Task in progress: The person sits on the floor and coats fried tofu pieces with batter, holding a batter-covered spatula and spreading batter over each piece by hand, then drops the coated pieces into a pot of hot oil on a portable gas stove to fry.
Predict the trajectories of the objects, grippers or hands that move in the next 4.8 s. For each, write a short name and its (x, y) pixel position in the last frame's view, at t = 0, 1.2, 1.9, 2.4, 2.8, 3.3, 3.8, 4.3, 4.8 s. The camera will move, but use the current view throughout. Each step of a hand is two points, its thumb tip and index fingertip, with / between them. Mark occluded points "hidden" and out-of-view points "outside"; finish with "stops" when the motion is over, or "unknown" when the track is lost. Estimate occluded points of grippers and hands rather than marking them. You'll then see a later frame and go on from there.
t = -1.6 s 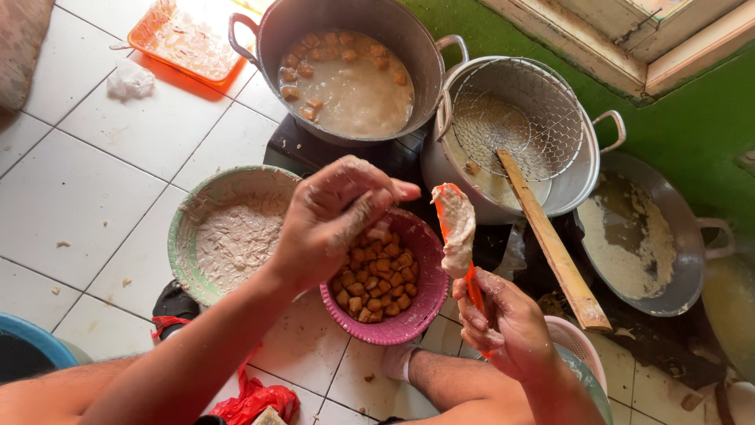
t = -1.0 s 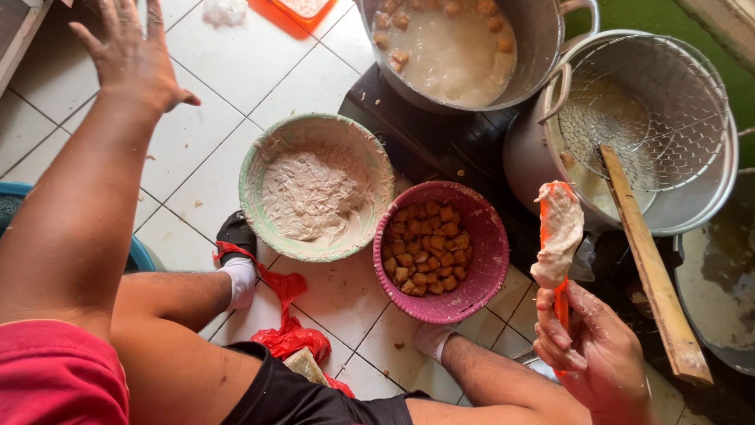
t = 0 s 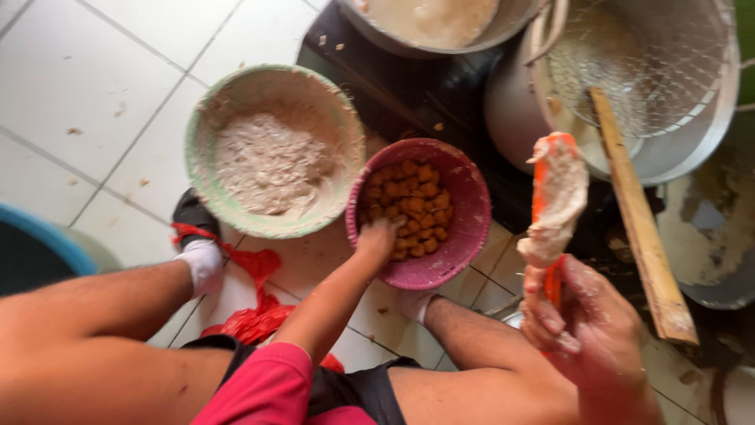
orange spatula: (551, 230) (545, 206) (537, 216) (542, 219) (579, 210) (580, 213) (357, 201) (307, 207) (277, 200)
fried tofu piece: hidden (497, 260) (510, 230) (456, 168) outside hidden hidden hidden hidden
fried tofu piece: hidden hidden hidden hidden hidden hidden (374, 240) (347, 256) (324, 270)
left hand: (398, 226)/(403, 212) (479, 258)/(498, 251) (503, 252)/(516, 212) (457, 184)/(461, 158) (375, 5)/(361, 21) (395, 248)/(388, 227) (372, 248)/(364, 237) (298, 238)/(296, 237) (327, 264)/(318, 269)
right hand: (580, 261)/(537, 281) (525, 258)/(514, 250) (546, 253)/(532, 244) (558, 258)/(574, 245) (591, 247)/(548, 254) (598, 254)/(548, 255) (388, 218)/(375, 207) (319, 220)/(320, 221) (297, 219)/(292, 225)

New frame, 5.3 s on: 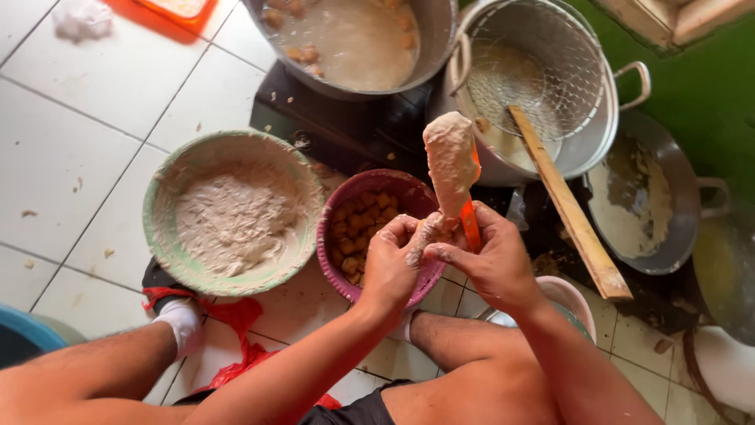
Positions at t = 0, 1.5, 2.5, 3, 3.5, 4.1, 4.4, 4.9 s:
orange spatula: (459, 189) (494, 216) (498, 201) (520, 209) (514, 213) (505, 190) (502, 194) (474, 210)
fried tofu piece: (439, 230) (420, 208) (325, 169) hidden hidden hidden hidden hidden
fried tofu piece: hidden hidden hidden hidden hidden (461, 242) (462, 251) (451, 222)
left hand: (431, 219)/(432, 236) (424, 235)/(417, 183) (335, 159)/(327, 157) (377, 249)/(372, 226) (391, 264)/(387, 249) (445, 235)/(451, 236) (448, 246)/(464, 248) (436, 227)/(452, 209)
right hand: (431, 248)/(439, 222) (504, 240)/(517, 231) (524, 225)/(489, 248) (539, 244)/(510, 263) (519, 263)/(502, 266) (475, 249)/(482, 237) (474, 250)/(480, 238) (495, 241)/(482, 241)

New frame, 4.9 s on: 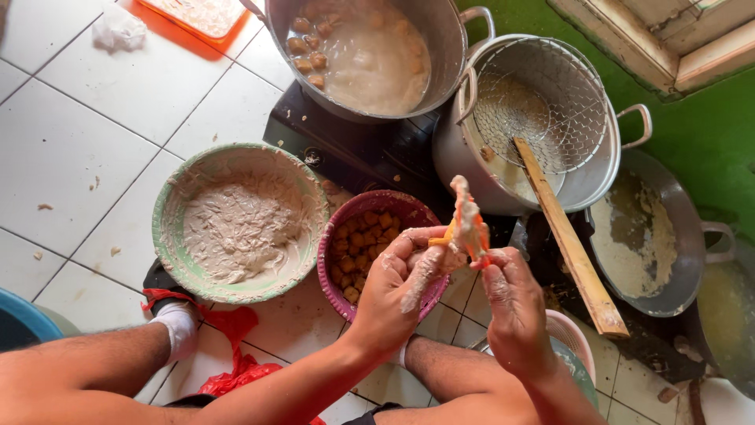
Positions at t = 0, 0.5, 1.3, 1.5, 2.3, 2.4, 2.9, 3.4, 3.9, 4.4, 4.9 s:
orange spatula: (473, 236) (473, 246) (528, 232) (525, 233) (291, 263) (271, 262) (242, 295) (257, 221) (461, 263) (483, 249) (439, 253)
fried tofu piece: (449, 246) (393, 208) hidden hidden hidden hidden hidden hidden hidden hidden hidden
left hand: (434, 249)/(451, 233) (407, 219)/(400, 189) (370, 215)/(366, 202) (367, 304)/(362, 278) (384, 287)/(381, 267) (391, 305)/(394, 286) (366, 315)/(371, 296) (361, 322)/(361, 304) (356, 284)/(358, 262) (355, 260)/(356, 249) (434, 294)/(430, 284)
right hand: (492, 268)/(480, 267) (495, 271)/(506, 260) (544, 259)/(509, 273) (543, 265)/(509, 279) (318, 266)/(316, 262) (296, 263)/(292, 262) (254, 298)/(250, 293) (277, 244)/(274, 247) (480, 286)/(471, 292) (502, 289)/(493, 290) (444, 293)/(448, 281)

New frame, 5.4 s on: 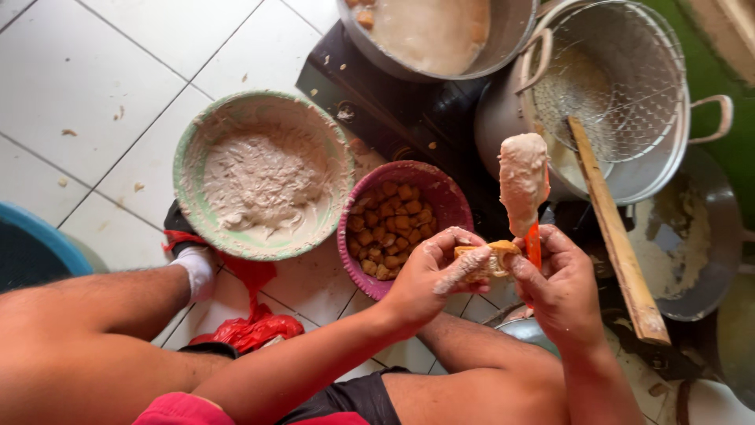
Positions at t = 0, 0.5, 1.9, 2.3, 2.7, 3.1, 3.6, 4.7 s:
orange spatula: (526, 210) (496, 226) (589, 241) (600, 245) (605, 244) (570, 235) (561, 217) (514, 243)
fried tofu piece: (491, 256) (434, 201) hidden hidden hidden hidden hidden hidden
fried tofu piece: hidden hidden hidden hidden hidden (465, 219) (514, 252) (459, 222)
left hand: (480, 249)/(486, 246) (439, 193)/(446, 189) (401, 166)/(397, 132) (372, 216)/(376, 195) (394, 207)/(400, 192) (465, 224)/(477, 210) (503, 282)/(510, 240) (461, 224)/(457, 224)
right hand: (509, 258)/(517, 246) (515, 251)/(490, 255) (613, 280)/(558, 280) (620, 291)/(564, 286) (619, 294)/(573, 293) (540, 285)/(536, 277) (511, 270)/(523, 255) (534, 270)/(493, 281)

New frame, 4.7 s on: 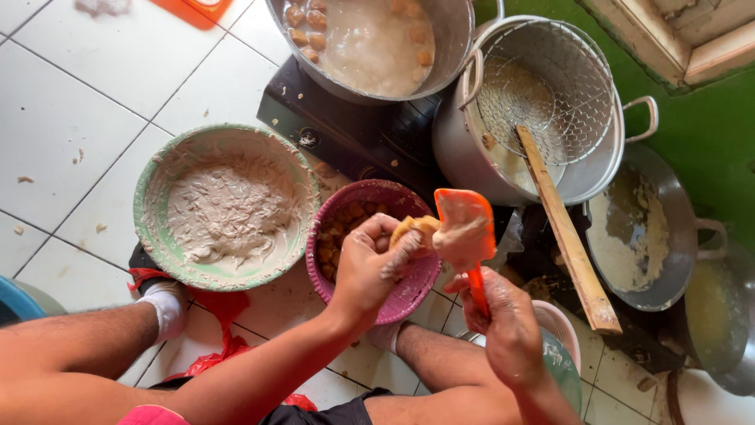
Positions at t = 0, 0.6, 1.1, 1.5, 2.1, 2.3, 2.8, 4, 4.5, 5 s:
orange spatula: (470, 248) (480, 244) (443, 257) (493, 230) (493, 220) (494, 224) (469, 220) (234, 279) (370, 185) (509, 204)
fried tofu piece: (415, 233) (422, 227) (395, 199) (382, 193) hidden hidden hidden hidden hidden hidden
fried tofu piece: hidden hidden hidden hidden hidden hidden hidden (238, 303) (346, 260) (449, 250)
left hand: (416, 234)/(414, 235) (422, 257)/(416, 204) (386, 200)/(393, 177) (386, 198)/(394, 198) (381, 220)/(369, 201) (360, 289)/(358, 273) (379, 281)/(379, 260) (217, 298)/(221, 298) (334, 253)/(346, 246) (455, 252)/(458, 232)
right hand: (491, 273)/(454, 288) (490, 271)/(499, 266) (472, 280)/(477, 269) (505, 256)/(476, 270) (503, 253)/(472, 264) (504, 258)/(473, 270) (470, 237)/(452, 234) (252, 280)/(245, 284) (371, 227)/(379, 228) (475, 257)/(482, 250)

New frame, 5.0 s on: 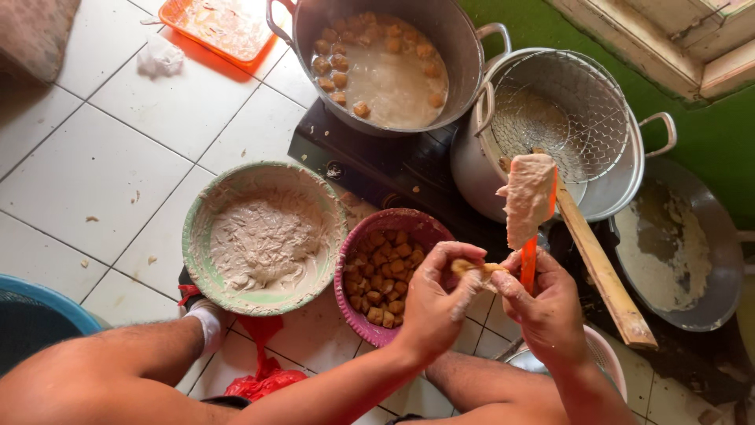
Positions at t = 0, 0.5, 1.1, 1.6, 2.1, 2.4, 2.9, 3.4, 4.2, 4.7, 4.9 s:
orange spatula: (530, 224) (492, 251) (517, 245) (482, 267) (522, 249) (531, 252) (554, 251) (552, 247) (524, 243) (518, 243) (528, 247)
fried tofu piece: (474, 270) (436, 236) (470, 247) (425, 223) (383, 230) (364, 81) hidden hidden hidden hidden hidden
fried tofu piece: hidden hidden hidden hidden hidden hidden hidden hidden (487, 300) (488, 285) (474, 279)
left hand: (479, 272)/(481, 253) (438, 234)/(439, 236) (457, 270)/(459, 212) (425, 229)/(424, 198) (394, 226)/(386, 214) (391, 122)/(356, 99) (376, 323)/(375, 311) (389, 310)/(390, 301) (485, 318)/(484, 288) (474, 275)/(480, 279) (474, 280)/(469, 280)
right hand: (500, 277)/(506, 270) (509, 275)/(485, 290) (530, 274)/(533, 261) (506, 292)/(510, 276) (542, 278)/(508, 294) (551, 285)/(517, 299) (578, 289)/(537, 302) (570, 287)/(538, 299) (501, 304)/(502, 288) (502, 295)/(495, 284) (501, 296)/(498, 287)

